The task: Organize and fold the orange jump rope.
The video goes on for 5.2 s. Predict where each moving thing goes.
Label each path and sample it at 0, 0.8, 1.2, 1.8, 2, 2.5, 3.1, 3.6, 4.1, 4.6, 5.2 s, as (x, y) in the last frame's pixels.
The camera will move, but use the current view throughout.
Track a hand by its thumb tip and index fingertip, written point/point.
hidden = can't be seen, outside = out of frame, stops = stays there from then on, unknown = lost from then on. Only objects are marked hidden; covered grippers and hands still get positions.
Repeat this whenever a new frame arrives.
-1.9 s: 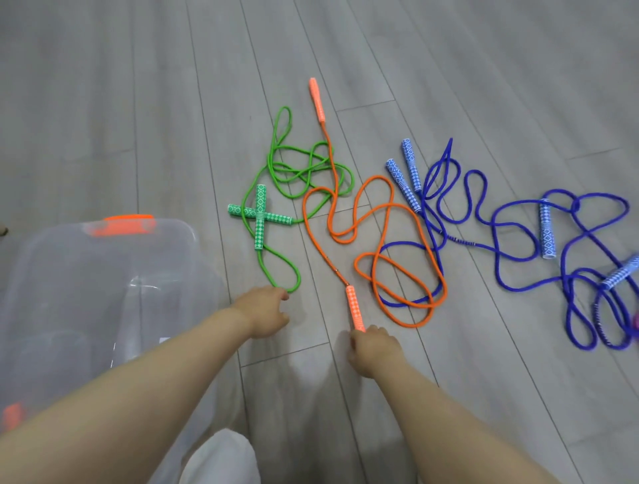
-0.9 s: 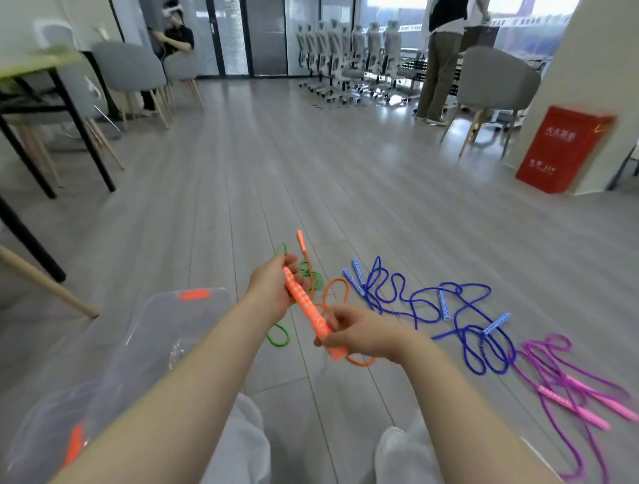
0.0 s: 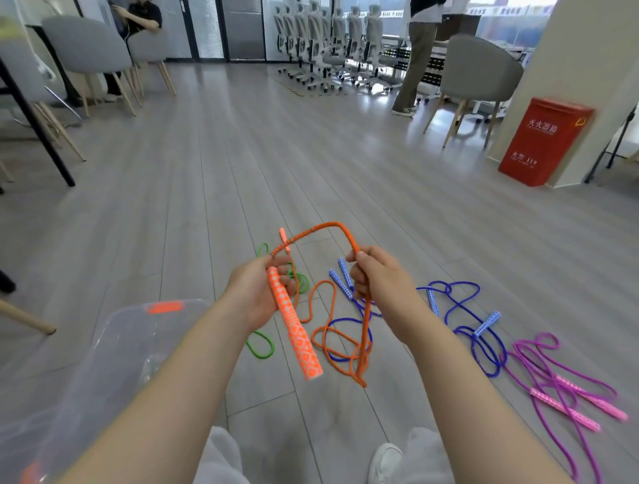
orange jump rope: (295, 324) (320, 312) (263, 290) (322, 294) (326, 292) (300, 295) (293, 290) (308, 295) (309, 289) (234, 279) (283, 273)
left hand: (280, 259)/(290, 259) (324, 263)/(343, 266) (204, 255)/(210, 248) (327, 267)/(339, 282) (331, 268)/(347, 286) (308, 265)/(317, 280) (288, 259)/(298, 261) (325, 270)/(329, 277) (311, 260)/(323, 271) (203, 240)/(215, 240) (276, 238)/(289, 243)
right hand: (357, 254)/(346, 262) (325, 280)/(320, 273) (372, 274)/(373, 278) (334, 273)/(335, 264) (337, 276)/(345, 268) (338, 271)/(340, 275) (339, 265)/(336, 266) (329, 278)/(319, 267) (322, 281)/(329, 267) (371, 285)/(366, 284) (356, 264)/(355, 263)

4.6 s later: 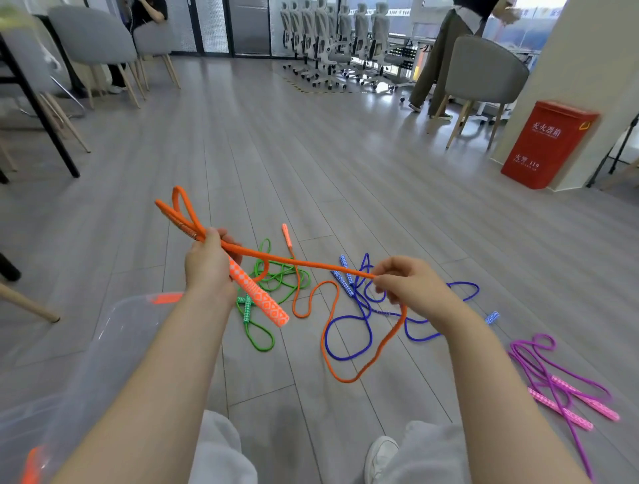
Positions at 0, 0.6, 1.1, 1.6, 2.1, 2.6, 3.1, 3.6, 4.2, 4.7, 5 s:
orange jump rope: (240, 271) (287, 267) (339, 284) (328, 276) (246, 261) (306, 269) (324, 273) (302, 265) (252, 259) (320, 276) (327, 282)
left hand: (213, 232)/(224, 232) (284, 232)/(296, 237) (342, 266)/(355, 266) (335, 269)/(340, 279) (227, 223)/(236, 226) (307, 238)/(319, 240) (329, 244)/(340, 244) (300, 236)/(311, 238) (244, 223)/(248, 230) (327, 254)/(339, 261) (336, 260)/(346, 267)
right hand: (375, 279)/(370, 278) (361, 259)/(360, 258) (350, 262)/(349, 264) (354, 272)/(355, 262) (399, 247)/(406, 260) (351, 254)/(344, 249) (338, 261)/(338, 258) (326, 272)/(328, 274) (381, 255)/(373, 254) (347, 262)/(342, 254) (347, 259)/(347, 253)

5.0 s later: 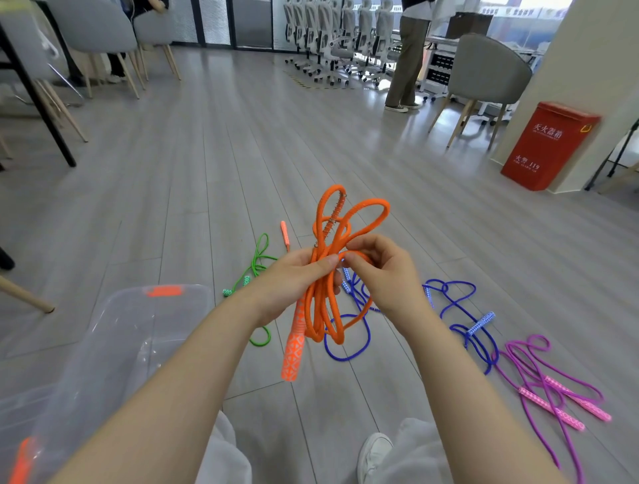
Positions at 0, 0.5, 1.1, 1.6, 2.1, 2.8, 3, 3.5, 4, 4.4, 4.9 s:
orange jump rope: (326, 277) (316, 279) (282, 259) (318, 275) (329, 277) (280, 243) (283, 243) (283, 245) (286, 236) (225, 238) (296, 242)
left hand: (335, 255)/(345, 263) (327, 255)/(330, 264) (282, 234)/(286, 242) (331, 245)/(333, 253) (340, 247)/(352, 255) (275, 219)/(282, 226) (280, 220)/(286, 227) (283, 220)/(289, 233) (283, 212)/(294, 218) (210, 217)/(217, 221) (308, 239)/(317, 241)
right hand: (347, 255)/(347, 249) (347, 252)/(358, 256) (381, 250)/(371, 245) (348, 252)/(336, 240) (343, 254)/(350, 247) (313, 325)/(310, 313) (308, 318)/(314, 314) (318, 326)/(321, 321) (325, 314)/(320, 316) (386, 280)/(392, 295) (370, 248)/(361, 253)

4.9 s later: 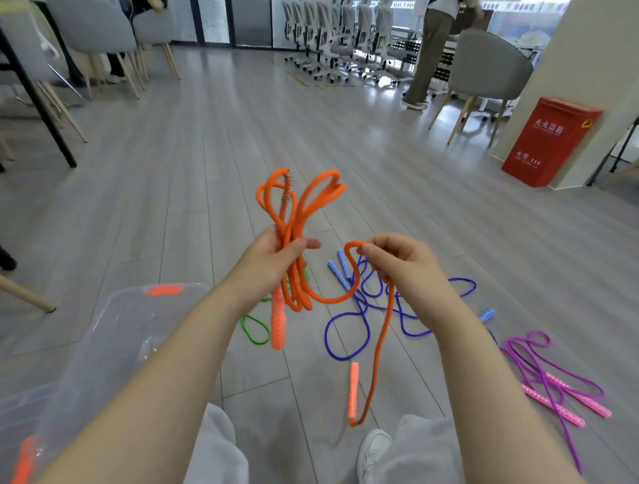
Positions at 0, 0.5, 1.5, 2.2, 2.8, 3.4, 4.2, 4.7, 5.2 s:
orange jump rope: (292, 239) (330, 258) (240, 240) (316, 267) (319, 269) (322, 265) (343, 343) (336, 323) (304, 267)
left hand: (303, 236)/(313, 238) (338, 260)/(347, 255) (234, 218)/(237, 220) (325, 241)/(329, 252) (330, 242)/(337, 250) (341, 270)/(343, 279) (338, 352)/(326, 340) (328, 323)/(317, 315) (298, 274)/(298, 279)
right hand: (364, 245)/(356, 250) (350, 245)/(343, 255) (377, 253)/(367, 258) (351, 245)/(334, 231) (333, 261)/(345, 249) (340, 295)/(346, 308) (366, 303)/(382, 312) (340, 291)/(342, 311) (316, 303)/(300, 315)

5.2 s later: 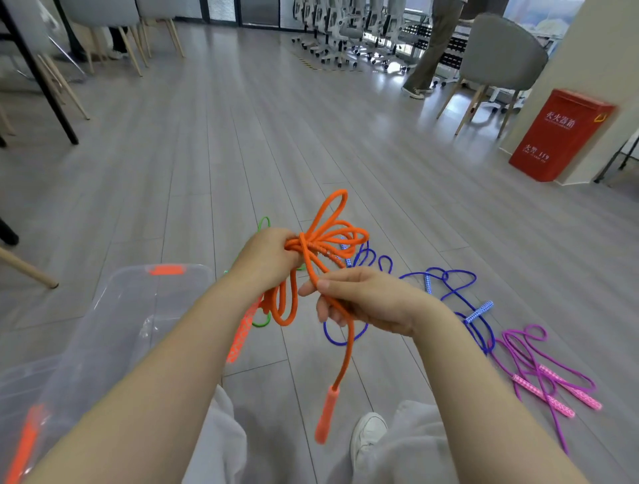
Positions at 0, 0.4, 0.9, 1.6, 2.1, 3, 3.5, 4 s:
orange jump rope: (308, 250) (306, 270) (341, 333) (359, 299) (356, 316) (332, 341) (291, 285) (280, 221)
left hand: (301, 256)/(301, 261) (312, 279)/(314, 277) (330, 337)/(332, 340) (356, 305)/(356, 293) (348, 324)/(352, 304) (332, 346)/(329, 336) (287, 289)/(283, 286) (279, 221)/(276, 221)
right hand: (318, 285)/(302, 296) (316, 298)/(321, 313) (339, 298)/(339, 308) (358, 276)/(365, 286) (361, 275)/(363, 283) (386, 225)/(385, 234) (410, 249)/(403, 257) (373, 358)/(366, 368)

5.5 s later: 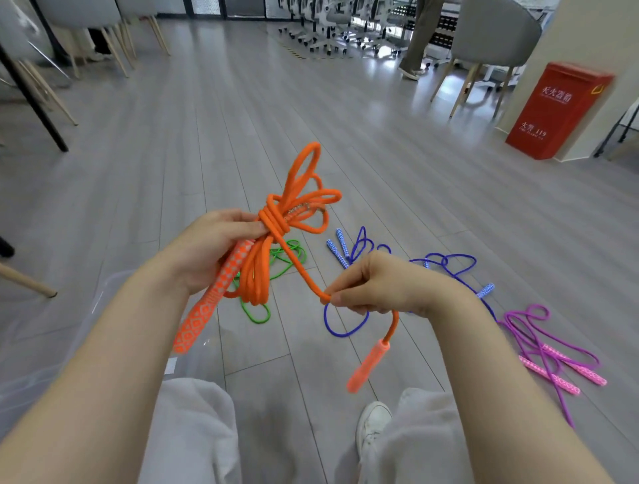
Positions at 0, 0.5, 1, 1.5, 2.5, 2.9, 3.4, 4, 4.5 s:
orange jump rope: (273, 222) (322, 329) (287, 277) (283, 227) (293, 298) (285, 238) (292, 227) (307, 230) (316, 232)
left hand: (275, 231)/(279, 233) (309, 334)/(313, 321) (283, 279)/(272, 277) (283, 237)/(276, 230) (288, 302)/(272, 305) (287, 245)/(273, 244) (292, 233)/(298, 238) (305, 248)/(319, 235) (319, 260)/(325, 239)
right hand: (331, 298)/(324, 304) (335, 290)/(338, 292) (311, 264)/(330, 288) (326, 274)/(318, 279) (306, 273)/(299, 275) (294, 256)/(290, 257) (288, 237)/(295, 261) (314, 273)/(309, 266) (307, 279)/(304, 274)

